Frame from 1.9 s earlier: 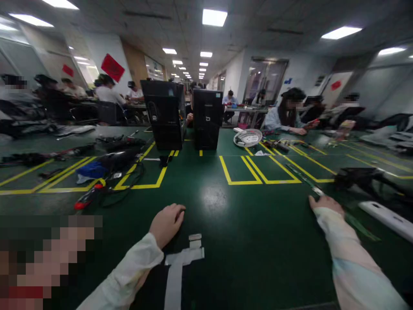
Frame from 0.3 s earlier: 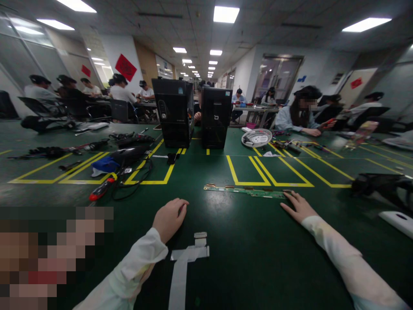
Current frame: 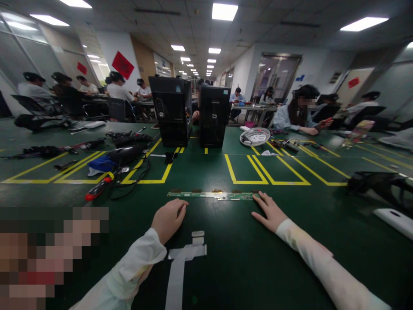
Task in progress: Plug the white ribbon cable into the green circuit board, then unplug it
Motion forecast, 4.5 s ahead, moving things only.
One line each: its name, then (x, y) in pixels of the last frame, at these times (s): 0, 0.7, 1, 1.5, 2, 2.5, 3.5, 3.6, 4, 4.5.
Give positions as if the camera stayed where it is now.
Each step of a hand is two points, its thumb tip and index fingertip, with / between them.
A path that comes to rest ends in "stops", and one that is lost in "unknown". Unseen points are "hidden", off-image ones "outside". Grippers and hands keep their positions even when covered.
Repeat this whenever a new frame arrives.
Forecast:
long green circuit board: (216, 195) (194, 200) stops
white ribbon cable: (181, 257) (181, 257) (197, 245) (210, 217) (213, 215) (214, 214) (216, 215) (216, 215) (198, 220) (197, 220)
left hand: (184, 205)/(188, 206) (188, 218)/(195, 217) (199, 291)/(206, 253) (225, 241)/(222, 222) (219, 239)/(218, 218) (217, 236)/(218, 216) (218, 236)/(217, 215) (219, 236)/(217, 216) (224, 240)/(222, 218) (222, 239)/(220, 217)
right hand: (252, 213)/(252, 197) (218, 217)/(215, 203) (219, 216)/(216, 203) (221, 214)/(216, 203) stops

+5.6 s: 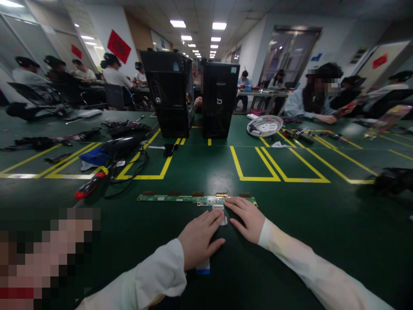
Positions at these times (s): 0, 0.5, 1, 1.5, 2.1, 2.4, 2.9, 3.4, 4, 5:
long green circuit board: (197, 200) (197, 198) (197, 199) (198, 199) (200, 208) (200, 208) (199, 209) (201, 213) (291, 218) (362, 203)
white ribbon cable: (220, 216) (202, 253) (201, 251) (201, 259) (223, 229) (222, 227) (223, 226) (206, 247) (274, 232) (336, 198)
left hand: (225, 241)/(225, 216) (220, 238)/(226, 214) (217, 234)/(225, 215) (223, 240)/(224, 215) (233, 270)/(233, 238) (234, 271)/(232, 234) (229, 254)/(230, 228) (189, 235)/(190, 219) (161, 263)/(159, 239) (160, 264)/(159, 239)
right hand: (232, 219)/(224, 204) (233, 221)/(224, 203) (233, 220)/(224, 202) (234, 221)/(224, 203) (238, 229)/(227, 217) (238, 229)/(227, 217) (238, 229)/(227, 216) (232, 249)/(220, 228) (310, 256)/(296, 232) (358, 216)/(364, 211)

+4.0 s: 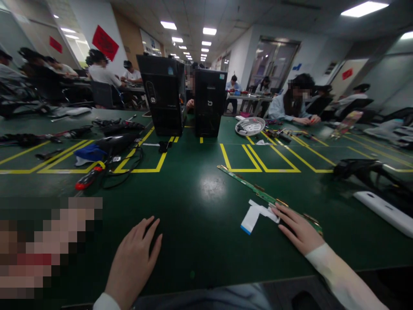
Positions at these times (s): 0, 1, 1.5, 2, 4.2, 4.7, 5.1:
long green circuit board: (268, 197) (322, 186) (321, 186) (323, 186) (321, 186) (311, 203) (307, 204)
white ribbon cable: (256, 211) (304, 184) (303, 187) (293, 193) (176, 241) stops
right hand: (281, 226)/(272, 210) (319, 196)/(324, 193) (316, 194)/(322, 194) (304, 199)/(305, 192) (317, 187)/(325, 188) (317, 213)/(314, 205) unknown

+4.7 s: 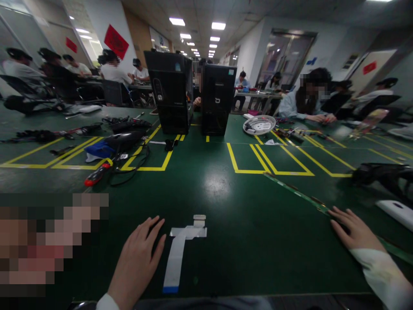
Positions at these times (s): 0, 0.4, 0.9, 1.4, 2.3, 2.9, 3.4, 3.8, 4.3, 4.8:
long green circuit board: (326, 210) (321, 211) (315, 211) (282, 205) (202, 202) (194, 201) (198, 200) stops
white ribbon cable: (180, 243) (180, 243) (180, 243) (180, 243) (180, 243) (180, 243) (180, 243) (202, 224) (221, 214) (222, 216)
left hand: (165, 237)/(163, 220) (165, 238)/(163, 220) (165, 238)/(163, 220) (165, 237)/(163, 220) (165, 236)/(164, 220) (165, 236)/(164, 220) (174, 246)/(181, 227) (206, 254)/(210, 228) (232, 240)/(228, 219) (226, 240)/(226, 218)

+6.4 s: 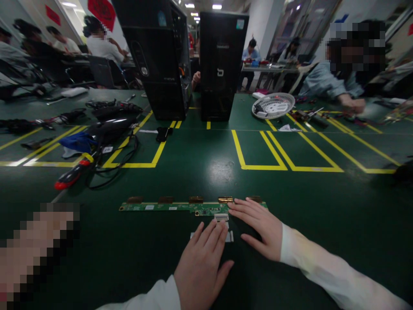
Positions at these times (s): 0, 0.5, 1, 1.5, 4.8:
long green circuit board: (194, 208) (194, 209) (193, 219) (192, 222) outside
white ribbon cable: (223, 225) (223, 223) (204, 278) (203, 250) hidden
left hand: (228, 260)/(230, 229) (233, 259)/(229, 229) (217, 249)/(227, 230) (166, 282)/(172, 253) (157, 288)/(161, 259)

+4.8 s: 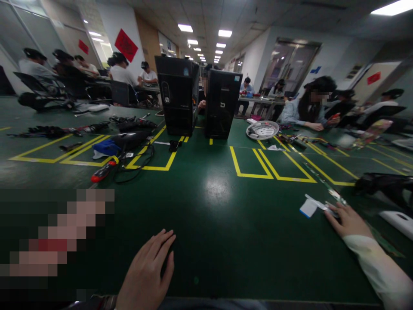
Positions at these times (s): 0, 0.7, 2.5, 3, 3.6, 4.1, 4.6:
long green circuit board: (338, 197) (338, 197) (334, 196) (324, 217) (318, 217) (246, 193) (198, 190)
white ribbon cable: hidden (217, 223) (176, 230) stops

